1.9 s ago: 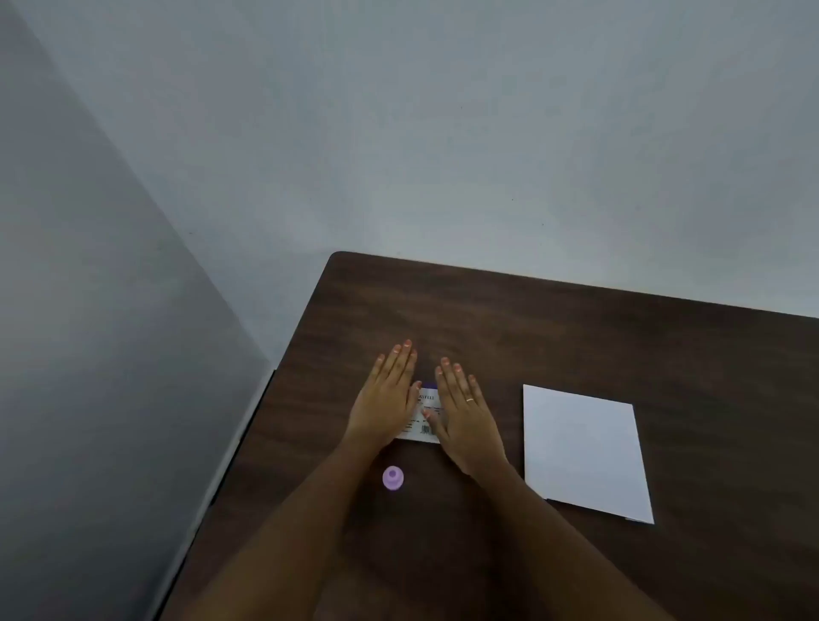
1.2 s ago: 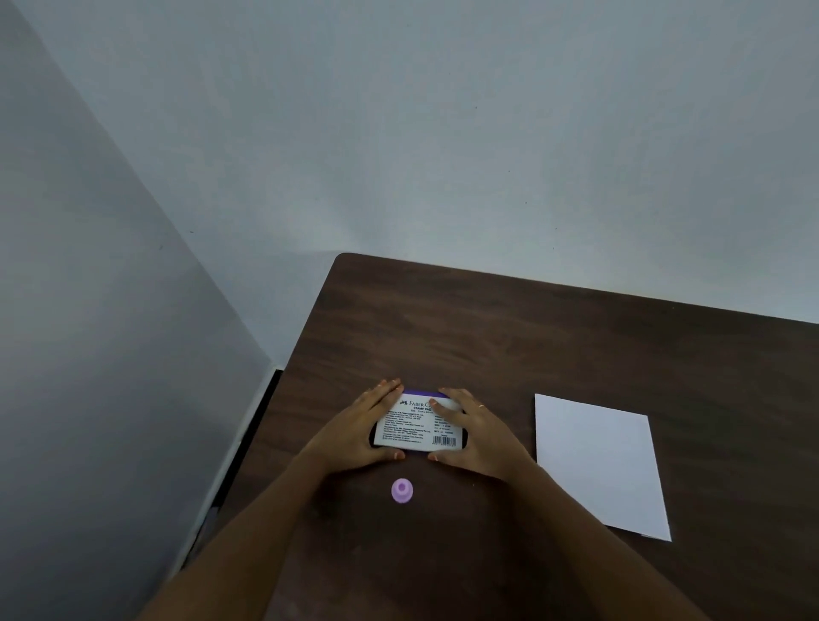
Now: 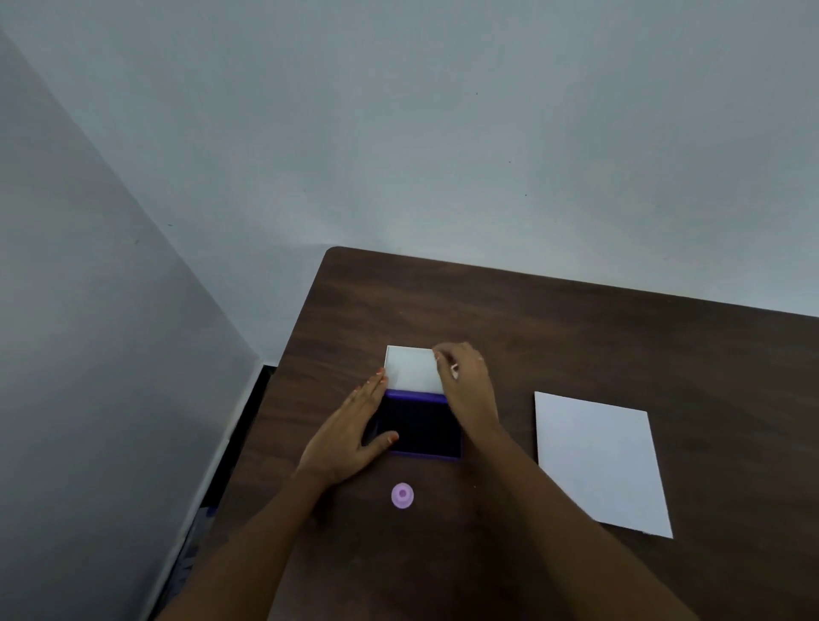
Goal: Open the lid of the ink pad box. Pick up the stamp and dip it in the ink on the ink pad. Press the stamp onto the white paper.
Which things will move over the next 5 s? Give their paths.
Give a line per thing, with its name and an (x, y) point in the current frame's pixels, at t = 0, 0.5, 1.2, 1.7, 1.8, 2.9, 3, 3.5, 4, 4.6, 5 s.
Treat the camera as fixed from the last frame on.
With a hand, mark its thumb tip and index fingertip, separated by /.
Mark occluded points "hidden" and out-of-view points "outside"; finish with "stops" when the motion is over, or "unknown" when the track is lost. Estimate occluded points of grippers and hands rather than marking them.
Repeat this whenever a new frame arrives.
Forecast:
small pink stamp: (402, 494) (400, 499) (431, 459) (477, 435) (478, 436) (400, 412) (400, 413) (439, 390) (522, 412) (580, 399) (549, 404)
left hand: (397, 429)/(383, 371) (368, 435)/(376, 419) (427, 476)/(423, 452) (423, 504)/(428, 470) (426, 507)/(429, 466) (404, 454)/(375, 398) (404, 454)/(375, 399) (406, 454)/(373, 397) (407, 422)/(401, 391) (598, 493)/(557, 431) (588, 502)/(551, 446)
right hand: (438, 356)/(433, 350) (388, 506)/(386, 484) (428, 458)/(426, 451) (472, 444)/(457, 431) (476, 444)/(456, 430) (396, 410)/(399, 393) (396, 412)/(399, 395) (438, 393)/(431, 387) (533, 412)/(524, 406) (582, 392)/(581, 398) (552, 397)/(552, 394)

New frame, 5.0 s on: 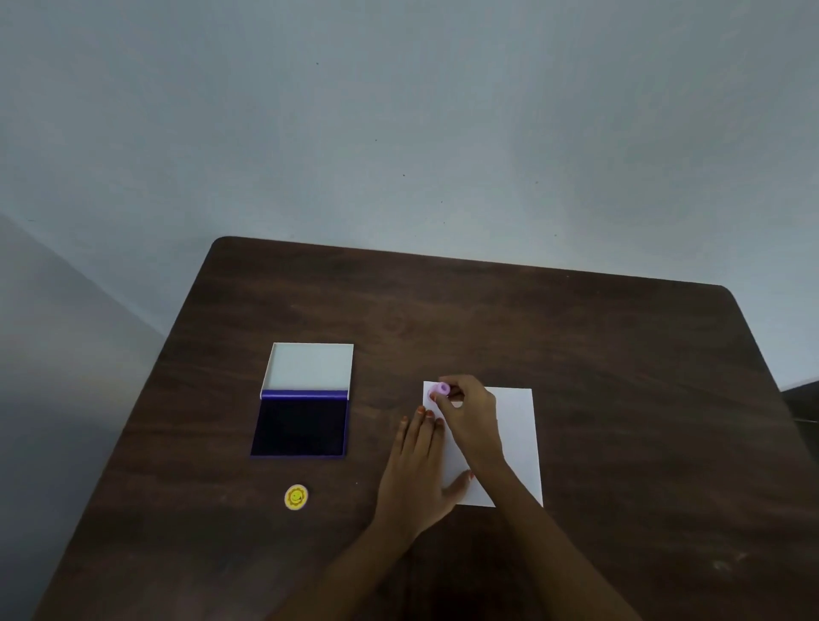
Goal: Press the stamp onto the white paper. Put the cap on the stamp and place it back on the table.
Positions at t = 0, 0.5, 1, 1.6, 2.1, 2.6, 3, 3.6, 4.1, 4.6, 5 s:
small pink stamp: (440, 391) (435, 390) (434, 390) (435, 390) (494, 372) (493, 379) (438, 417) (325, 491) (293, 498) (293, 506) (292, 488)
stamp cap with yellow smiley: (296, 497) (296, 497) (296, 497) (296, 497) (296, 497) (296, 497) (296, 497) (294, 481) (276, 504) (282, 505) hidden
left hand: (473, 485)/(442, 431) (472, 484)/(445, 432) (471, 487)/(442, 434) (476, 486)/(445, 432) (476, 472)/(441, 420) (473, 471)/(439, 416) (383, 455)/(368, 419) (293, 492)/(295, 482) (270, 508)/(284, 495) (286, 510)/(295, 494) (251, 475)/(264, 473)
right hand: (438, 384)/(443, 380) (434, 383)/(437, 382) (428, 385)/(434, 375) (426, 386)/(436, 376) (496, 372)/(489, 371) (495, 377)/(488, 375) (440, 409)/(440, 400) (327, 487)/(333, 468) (300, 494)/(305, 474) (283, 501)/(296, 485) (289, 481)/(292, 473)

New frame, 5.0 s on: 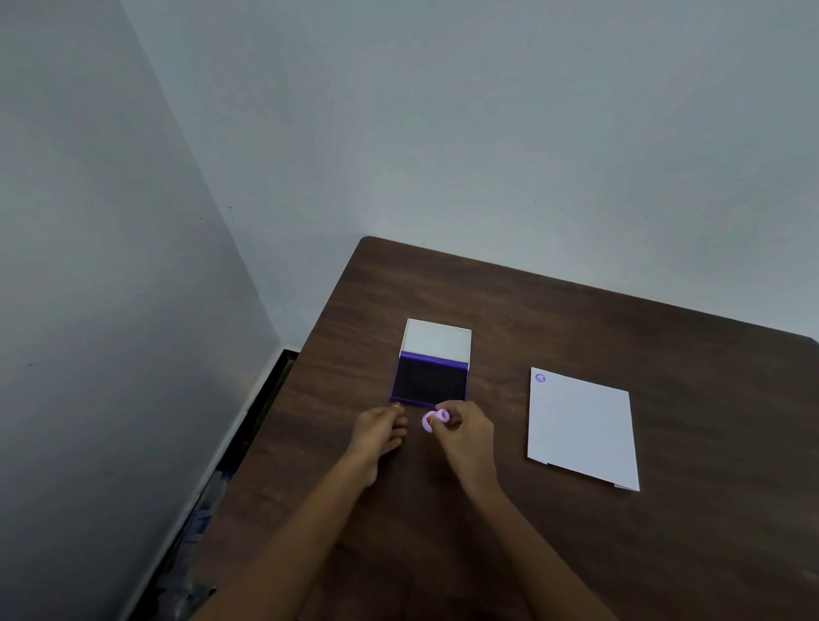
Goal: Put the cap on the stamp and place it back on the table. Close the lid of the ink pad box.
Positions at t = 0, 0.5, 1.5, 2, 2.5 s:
left hand: (400, 407)/(405, 410) (380, 391)/(388, 388) (409, 323)/(405, 315) (403, 357)/(410, 339) (401, 408)/(409, 375)
right hand: (431, 415)/(433, 411) (415, 425)/(427, 410) (480, 325)/(479, 326) (478, 369)/(477, 346) (469, 418)/(470, 384)

